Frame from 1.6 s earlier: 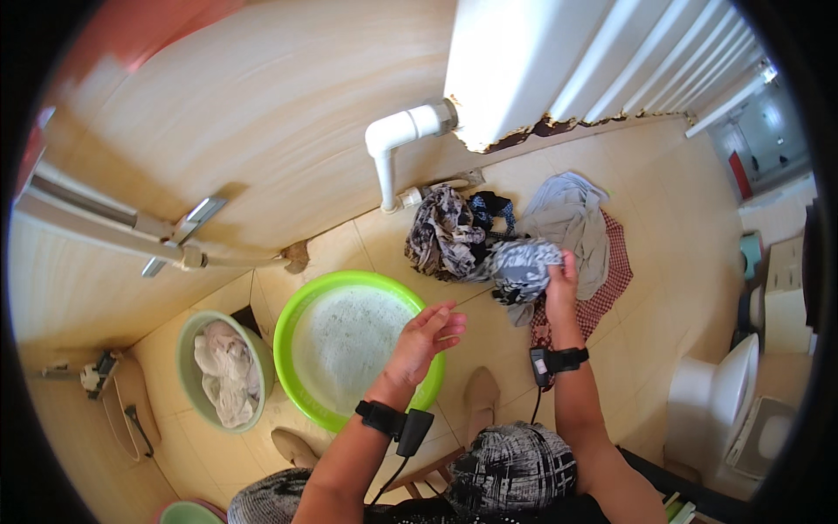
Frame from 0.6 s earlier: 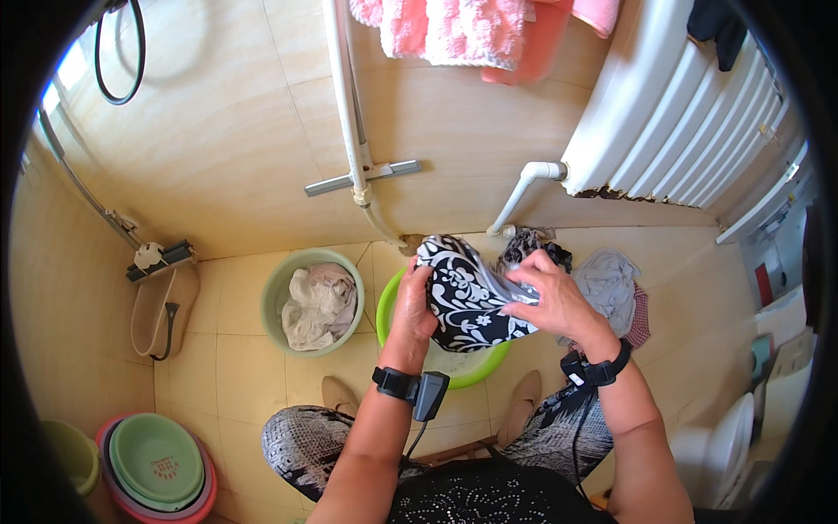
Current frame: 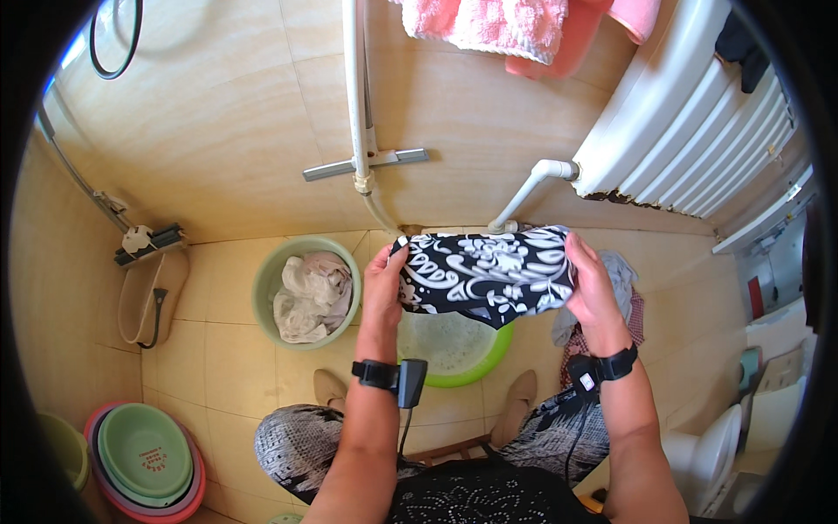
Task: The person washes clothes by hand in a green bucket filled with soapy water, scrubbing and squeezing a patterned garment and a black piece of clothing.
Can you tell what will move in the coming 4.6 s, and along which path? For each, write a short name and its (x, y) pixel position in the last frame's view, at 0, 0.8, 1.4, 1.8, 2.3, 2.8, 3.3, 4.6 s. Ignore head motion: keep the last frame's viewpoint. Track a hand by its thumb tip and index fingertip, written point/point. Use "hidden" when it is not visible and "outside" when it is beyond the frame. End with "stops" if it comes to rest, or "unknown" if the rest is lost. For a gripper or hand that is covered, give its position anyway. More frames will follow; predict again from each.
black and white floral garment: (486, 275) (497, 330) (447, 319) (439, 325) (441, 320) (440, 331) (452, 326) (455, 324)
left hand: (404, 248)/(410, 245) (398, 288)/(403, 280) (437, 329)/(426, 307) (444, 360)/(435, 339) (417, 314)/(412, 312) (424, 313)/(426, 310) (418, 309)/(422, 311) (430, 306)/(442, 307)
right hand: (575, 234)/(549, 232) (590, 313)/(572, 308) (476, 333)/(469, 300) (459, 363)/(450, 327) (463, 321)/(462, 306) (434, 337)/(433, 332) (467, 312)/(472, 298) (456, 306)/(465, 308)

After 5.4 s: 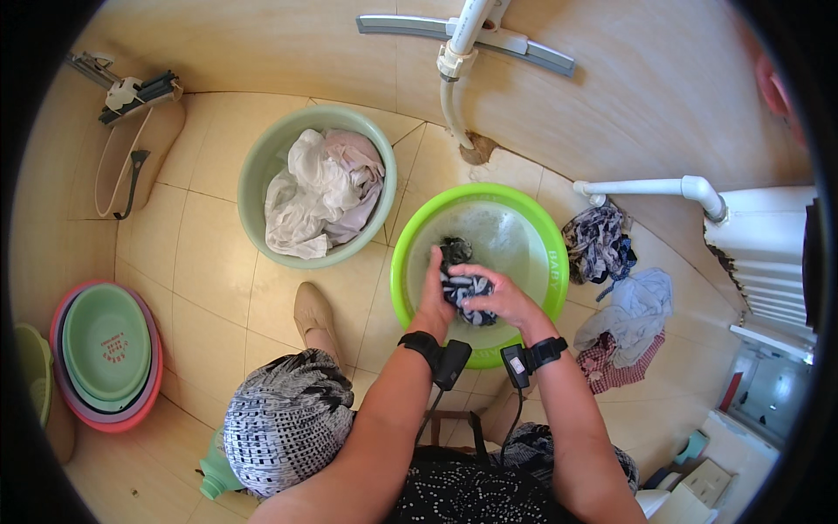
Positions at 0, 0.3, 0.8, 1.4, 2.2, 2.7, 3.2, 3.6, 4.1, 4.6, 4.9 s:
black and white floral garment: (466, 286) (472, 283) (480, 274) (476, 299) (519, 310) (544, 309) (550, 289) (516, 355) (608, 337) (568, 372) (562, 338)
left hand: (443, 250)/(463, 254) (459, 245)/(472, 242) (449, 244)/(454, 246) (451, 245)/(468, 248) (514, 245)/(517, 250) (551, 265)/(533, 209) (499, 277)/(498, 235) (600, 319)/(608, 283) (492, 298)/(485, 286) (619, 345)/(611, 302) (664, 286)/(645, 276)
right hand: (467, 297)/(461, 266) (464, 290)/(469, 277) (504, 279)/(515, 262) (475, 316)/(472, 278) (540, 284)/(534, 283) (585, 312)/(581, 304) (647, 275)/(641, 273) (562, 331)/(572, 279) (710, 319)/(710, 302) (638, 338)/(631, 324) (561, 349)/(565, 319)

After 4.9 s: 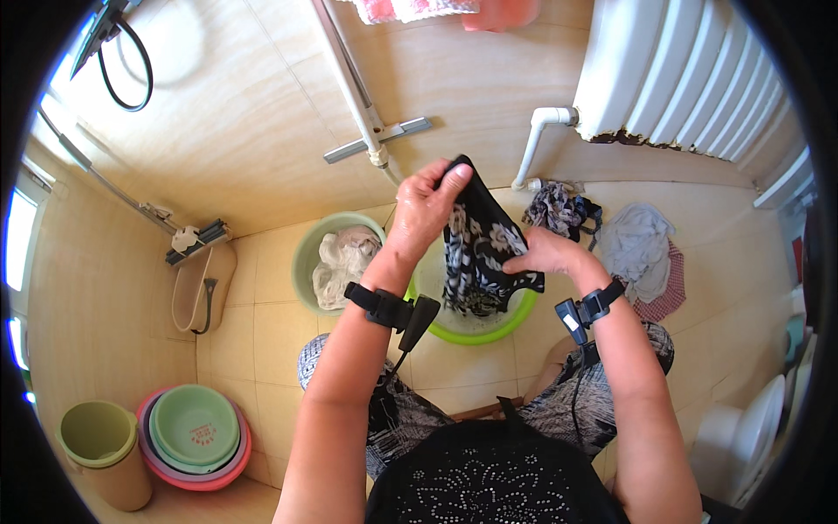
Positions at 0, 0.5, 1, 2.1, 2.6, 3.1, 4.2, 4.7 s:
black and white floral garment: (481, 249) (468, 227) (461, 238) (486, 220) (470, 242) (494, 260) (476, 293) (494, 291)
left hand: (466, 171)/(468, 178) (373, 161)/(370, 150) (399, 176)/(385, 143) (434, 184)/(439, 175) (405, 175)/(412, 178) (466, 262)/(463, 252) (458, 275)/(467, 275) (476, 266)/(492, 270)
right hand: (509, 270)/(509, 255) (558, 199)/(559, 197) (542, 260)/(545, 250) (572, 174)/(576, 189) (531, 240)/(539, 220) (526, 231)/(525, 228) (468, 275)/(465, 266) (479, 257)/(488, 261)

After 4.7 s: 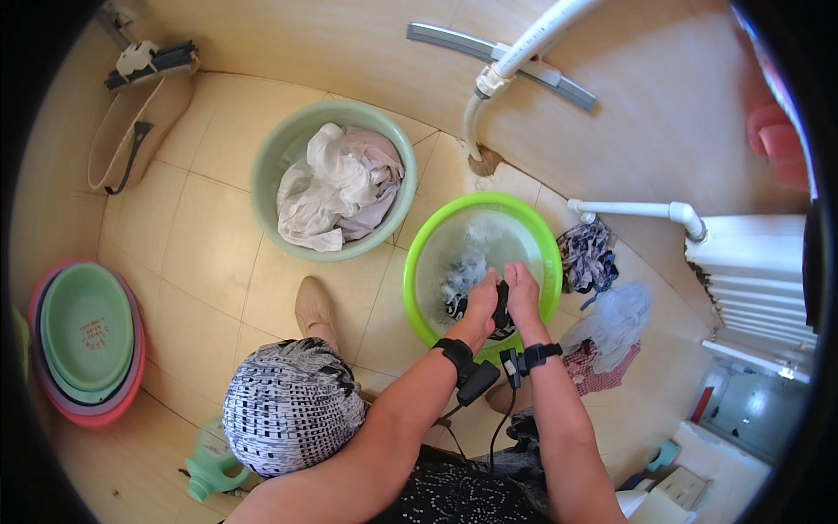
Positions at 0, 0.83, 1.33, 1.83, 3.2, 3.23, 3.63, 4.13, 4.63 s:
black and white floral garment: (495, 308) (479, 303) (489, 299) (537, 282) (469, 282) (467, 282) (475, 280) (494, 295) (493, 290)
left hand: (489, 266)/(503, 281) (503, 261)/(519, 269) (488, 255)/(507, 268) (497, 310)/(490, 286) (459, 242)/(471, 254) (460, 245)/(471, 255) (471, 251)/(487, 261) (483, 259)/(495, 269) (475, 252)/(486, 259)
right hand: (504, 266)/(506, 272) (522, 257)/(524, 258) (499, 271)/(502, 272) (602, 246)/(591, 248) (464, 288)/(464, 273) (462, 288)/(464, 274) (469, 278)/(475, 272) (490, 253)/(497, 258) (510, 261)/(516, 258)

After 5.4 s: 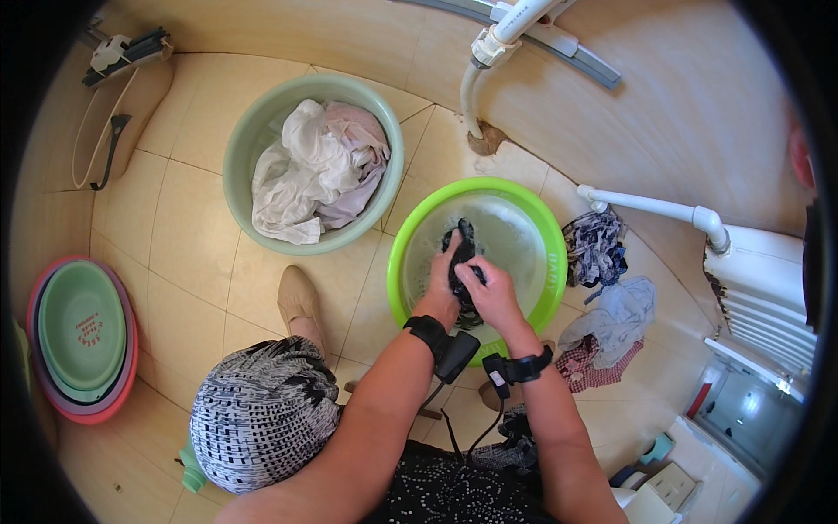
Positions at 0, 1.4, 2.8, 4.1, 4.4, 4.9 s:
black and white floral garment: (462, 269) (486, 271) (468, 287) (463, 277) (464, 282) (470, 282)
left hand: (458, 236)/(466, 241) (471, 231)/(474, 232) (455, 257)/(445, 254) (452, 227)/(472, 237) (468, 239)/(477, 247) (457, 257)/(448, 255)
right hand: (455, 278)/(456, 269) (509, 256)/(505, 261) (482, 267)/(488, 252) (459, 291)/(461, 265) (467, 258)/(473, 253) (490, 269)/(500, 253)

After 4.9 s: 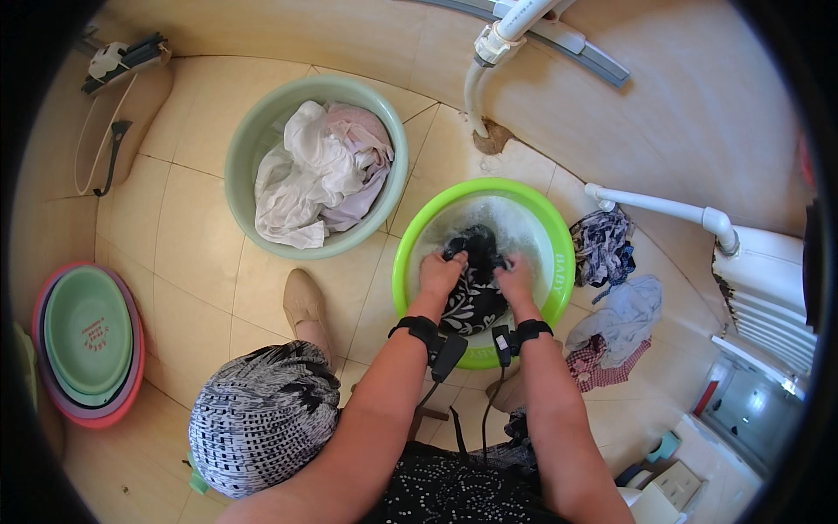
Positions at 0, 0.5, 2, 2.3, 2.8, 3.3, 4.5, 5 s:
black and white floral garment: (474, 282) (465, 279) (467, 279) (467, 281) (493, 280) (474, 277) (459, 280) (479, 268)
left hand: (461, 257)/(452, 255) (462, 237)/(473, 243) (457, 252)/(449, 248) (450, 232)/(465, 242) (479, 233)/(484, 241) (449, 231)/(462, 239) (451, 232)/(459, 238) (458, 228)/(460, 229)
right hand: (494, 269)/(504, 252) (460, 267)/(466, 254) (479, 271)/(490, 254) (467, 278)/(466, 254) (513, 247)/(511, 248) (481, 269)/(481, 248) (458, 289)/(458, 267) (514, 248)/(513, 249)

